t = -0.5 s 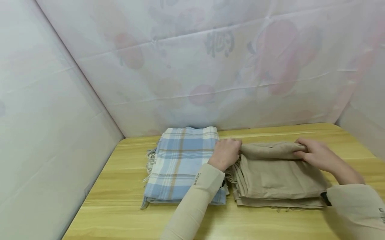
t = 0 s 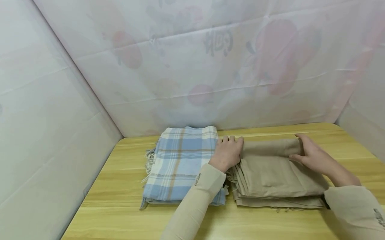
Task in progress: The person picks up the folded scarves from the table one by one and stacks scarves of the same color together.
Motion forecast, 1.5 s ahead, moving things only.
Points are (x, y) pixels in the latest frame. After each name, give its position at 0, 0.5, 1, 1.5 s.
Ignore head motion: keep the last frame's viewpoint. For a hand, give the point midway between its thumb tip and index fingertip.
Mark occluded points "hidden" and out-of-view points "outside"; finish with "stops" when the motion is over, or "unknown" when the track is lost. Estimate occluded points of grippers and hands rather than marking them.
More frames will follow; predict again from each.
folded beige scarf: (277, 167) (273, 167) (269, 168) (268, 169)
left hand: (249, 149) (263, 160) (258, 175) (260, 177)
right hand: (300, 144) (292, 151) (284, 166) (282, 168)

